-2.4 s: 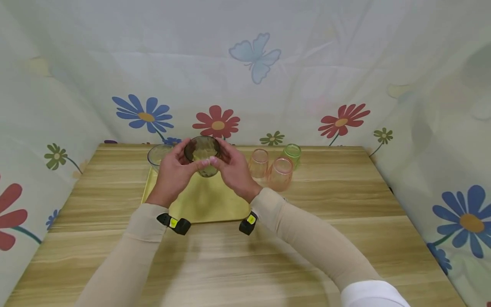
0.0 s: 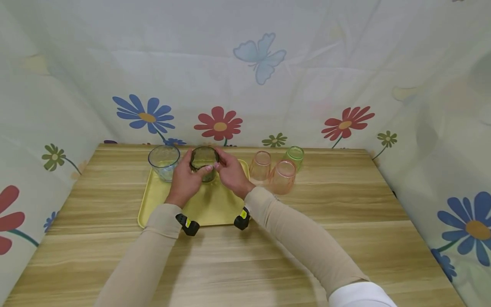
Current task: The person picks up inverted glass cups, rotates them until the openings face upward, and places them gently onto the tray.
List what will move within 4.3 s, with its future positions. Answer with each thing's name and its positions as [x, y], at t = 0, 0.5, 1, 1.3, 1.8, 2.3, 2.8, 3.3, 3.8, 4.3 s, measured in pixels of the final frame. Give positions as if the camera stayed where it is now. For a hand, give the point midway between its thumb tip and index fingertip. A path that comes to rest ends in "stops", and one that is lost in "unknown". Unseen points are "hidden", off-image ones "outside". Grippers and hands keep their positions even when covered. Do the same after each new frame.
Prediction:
left hand: [198, 155] [197, 157] [197, 158] [199, 158] [204, 169] [187, 184] [167, 192] [154, 198] [148, 205] [141, 204]
right hand: [212, 154] [211, 155] [210, 158] [209, 159] [221, 161] [240, 162] [259, 162] [275, 167] [277, 170] [275, 166]

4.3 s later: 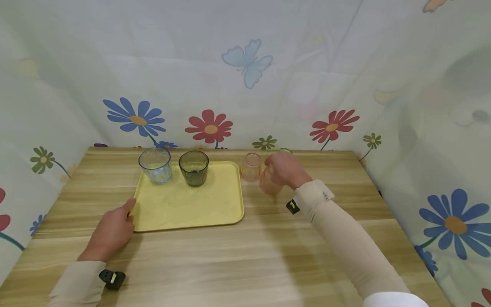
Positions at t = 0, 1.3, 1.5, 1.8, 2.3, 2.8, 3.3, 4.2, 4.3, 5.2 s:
pink glass cup: [271, 178] [271, 179] [270, 179] [270, 178] [270, 175] [267, 172] [257, 169] [243, 167] [242, 167] [233, 166]
left hand: [131, 206] [132, 206] [131, 206] [131, 206] [132, 206] [134, 207] [134, 209] [134, 211] [133, 211] [157, 195]
right hand: [264, 167] [265, 168] [264, 168] [266, 166] [265, 164] [263, 160] [254, 158] [242, 155] [242, 156] [234, 158]

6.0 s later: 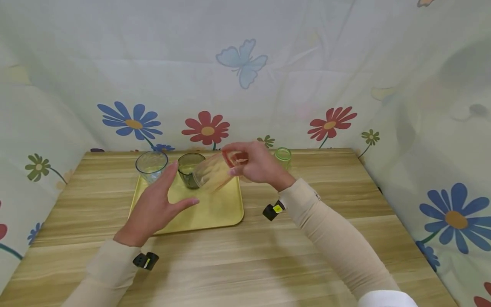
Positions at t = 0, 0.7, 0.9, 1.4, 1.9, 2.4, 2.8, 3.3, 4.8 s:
pink glass cup: [215, 171] [211, 171] [209, 170] [199, 169] [207, 155] [217, 146] [222, 144] [222, 148] [225, 156]
left hand: [184, 181] [196, 176] [197, 173] [202, 169] [199, 151] [206, 138] [215, 137] [215, 140] [221, 150]
right hand: [221, 161] [220, 160] [220, 159] [203, 169] [209, 154] [226, 138] [231, 135] [230, 139] [231, 149]

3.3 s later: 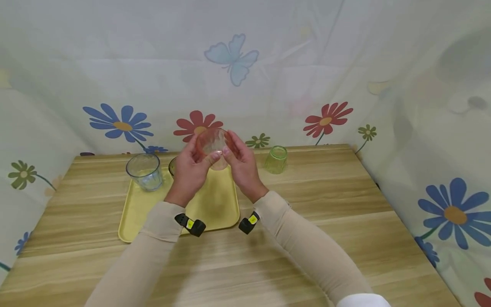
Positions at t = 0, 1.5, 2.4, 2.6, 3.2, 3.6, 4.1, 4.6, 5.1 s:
pink glass cup: [214, 148] [218, 157] [218, 160] [218, 160] [219, 162] [220, 163] [219, 166] stops
left hand: [207, 141] [214, 151] [212, 154] [213, 154] [215, 155] [215, 155] [216, 158] [211, 160] [215, 160]
right hand: [222, 140] [224, 149] [225, 153] [226, 154] [226, 154] [226, 155] [225, 157] stops

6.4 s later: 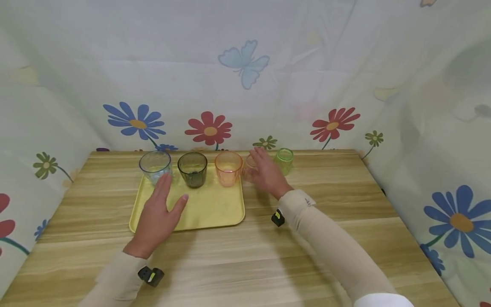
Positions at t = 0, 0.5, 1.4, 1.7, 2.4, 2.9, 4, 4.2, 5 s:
pale amber glass cup: [251, 167] [251, 167] [252, 170] [255, 170] [257, 173] [250, 177] [225, 182] [221, 183] [199, 186]
left hand: [175, 184] [137, 206] [134, 214] stops
right hand: [245, 159] [242, 162] [248, 161] [250, 162] [252, 164] [245, 167] [224, 175] [220, 175] [201, 178]

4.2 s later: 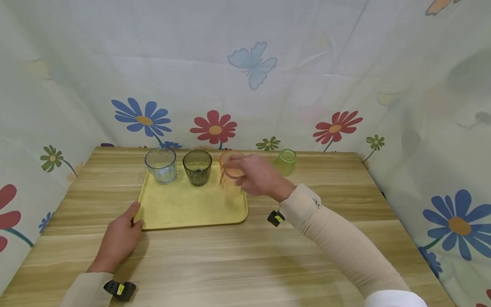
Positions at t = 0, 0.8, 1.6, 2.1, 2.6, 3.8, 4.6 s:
pale amber glass cup: [232, 180] [213, 183] [199, 185] [191, 184] [183, 184] [164, 183] [157, 183]
left hand: [138, 209] [138, 209] [142, 209] [143, 209] [150, 200] [162, 181] [153, 177]
right hand: [226, 173] [207, 176] [196, 177] [193, 173] [191, 173] [172, 177] [161, 174]

